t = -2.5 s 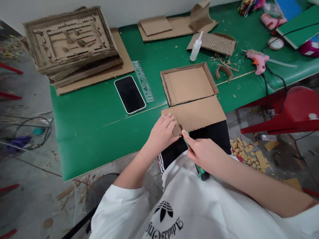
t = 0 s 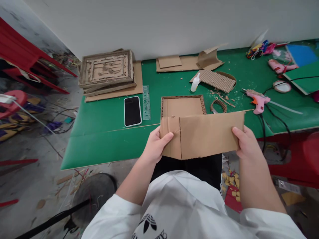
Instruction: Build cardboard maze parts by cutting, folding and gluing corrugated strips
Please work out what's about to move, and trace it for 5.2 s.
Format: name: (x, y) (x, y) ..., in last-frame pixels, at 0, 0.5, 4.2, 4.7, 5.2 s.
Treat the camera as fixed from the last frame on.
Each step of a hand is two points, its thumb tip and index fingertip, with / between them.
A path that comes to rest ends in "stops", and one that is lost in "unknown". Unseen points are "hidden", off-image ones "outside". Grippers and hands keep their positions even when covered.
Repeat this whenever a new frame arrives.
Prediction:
plain scored cardboard strip: (202, 135) (191, 145) (167, 77) stops
notched corrugated cardboard sheet: (216, 80) (216, 80) (178, 140) (179, 140) (179, 137)
left hand: (175, 132)/(174, 125) (175, 137)/(193, 137) unknown
right hand: (228, 127)/(225, 123) (202, 128)/(193, 129) (201, 145)/(193, 142) (200, 148)/(194, 144) (197, 150)/(192, 145)

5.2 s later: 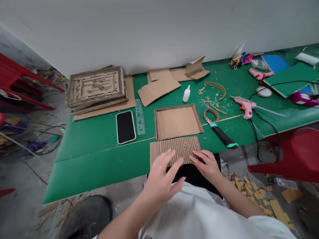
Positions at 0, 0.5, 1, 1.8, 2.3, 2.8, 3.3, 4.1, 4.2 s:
notched corrugated cardboard sheet: (175, 150) (173, 157) (177, 153) (175, 145) (175, 145) (176, 145) (178, 143) stops
shallow cardboard tray: (178, 121) (176, 121) (170, 115) (171, 116) (171, 116) (175, 113) stops
small white glue bottle: (186, 94) (186, 94) (186, 94) (192, 86) stops
left hand: (180, 178)/(182, 162) (167, 169)/(177, 160) (171, 165)/(181, 157) (178, 155)/(180, 146) (178, 155)/(180, 146) (178, 158)/(181, 147) (180, 141)/(178, 128) (184, 140)/(180, 126) (183, 140)/(180, 126)
right hand: (194, 161)/(189, 158) (181, 134)/(179, 130) (172, 128)/(172, 125) (189, 90)/(191, 89) (185, 96)/(186, 93) (183, 99)/(183, 100) (181, 98)/(177, 98) (174, 98)/(172, 102) (176, 96)/(173, 100)

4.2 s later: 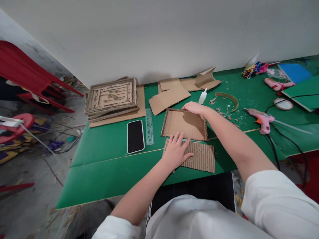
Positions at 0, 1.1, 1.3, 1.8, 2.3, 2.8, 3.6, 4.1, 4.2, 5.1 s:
notched corrugated cardboard sheet: (189, 156) (195, 167) (197, 174) (190, 174) (175, 172) (179, 162) (179, 156) (180, 154) stops
shallow cardboard tray: (184, 124) (188, 127) (188, 127) (188, 127) (184, 124) (186, 122) (191, 120) stops
clear plastic ruler: (149, 126) (149, 126) (149, 126) (149, 126) (149, 126) (149, 126) (151, 118) (155, 118) (154, 118) (152, 133)
left hand: (193, 154)/(189, 138) (195, 165)/(187, 157) (185, 186)/(191, 189) (152, 176)/(161, 176) (162, 157)/(165, 157) (173, 146)/(176, 145) (160, 129)/(153, 124) (159, 128)/(155, 121) (159, 128)/(155, 121) (157, 126)/(151, 111)
right hand: (186, 107)/(183, 110) (221, 155)/(216, 136) (243, 182)/(231, 180) (233, 176)/(228, 169) (185, 138)/(182, 129) (187, 137)/(188, 127) (190, 171)/(187, 157) (194, 178)/(190, 161) stops

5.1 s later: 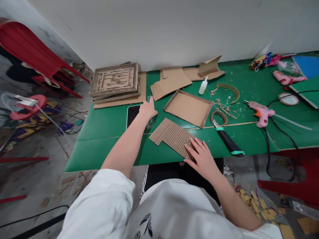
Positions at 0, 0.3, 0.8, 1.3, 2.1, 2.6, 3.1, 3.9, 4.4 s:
clear plastic ruler: (150, 118) (150, 116) (161, 105) (173, 131) (176, 128) (176, 127) (175, 127) (162, 121) (172, 126)
left hand: (156, 112)/(151, 97) (154, 112)/(150, 95) (150, 116)/(155, 98) (169, 136)/(176, 133) (176, 145)/(178, 135) (175, 145)/(177, 136) (174, 142)/(173, 132) (176, 134)/(169, 137) (174, 141)/(176, 136)
right hand: (185, 158)/(185, 145) (185, 158)/(185, 145) (185, 157)/(184, 144) (198, 142)/(197, 139) (193, 142)/(191, 138) (192, 143)/(191, 141) (191, 146)/(191, 142) (180, 146)/(180, 134) (188, 144)/(187, 137)

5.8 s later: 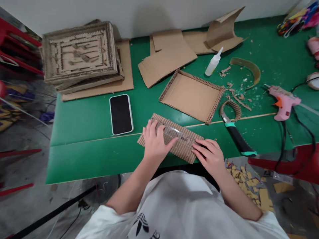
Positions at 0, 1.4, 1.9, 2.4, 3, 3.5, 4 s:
notched corrugated cardboard sheet: (172, 138) (162, 132) stops
clear plastic ruler: (176, 133) (167, 126) stops
left hand: (176, 137)/(165, 127) (173, 136)/(162, 115) stops
right hand: (195, 149)/(191, 145) (185, 154)/(178, 151) (193, 149)/(185, 144) (186, 150)/(182, 148) (187, 152)/(181, 149) (229, 139)/(235, 129) (232, 141)/(236, 132)

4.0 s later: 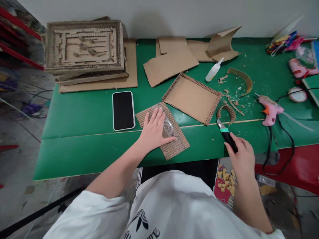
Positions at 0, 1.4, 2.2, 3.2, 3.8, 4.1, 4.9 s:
green and black utility knife: (230, 140) (173, 116) (199, 125) (172, 116) (174, 115) (172, 115) (172, 116)
right hand: (227, 142)/(231, 133) (172, 113)/(169, 105) (197, 126)/(197, 114) (169, 114)/(165, 105) stops

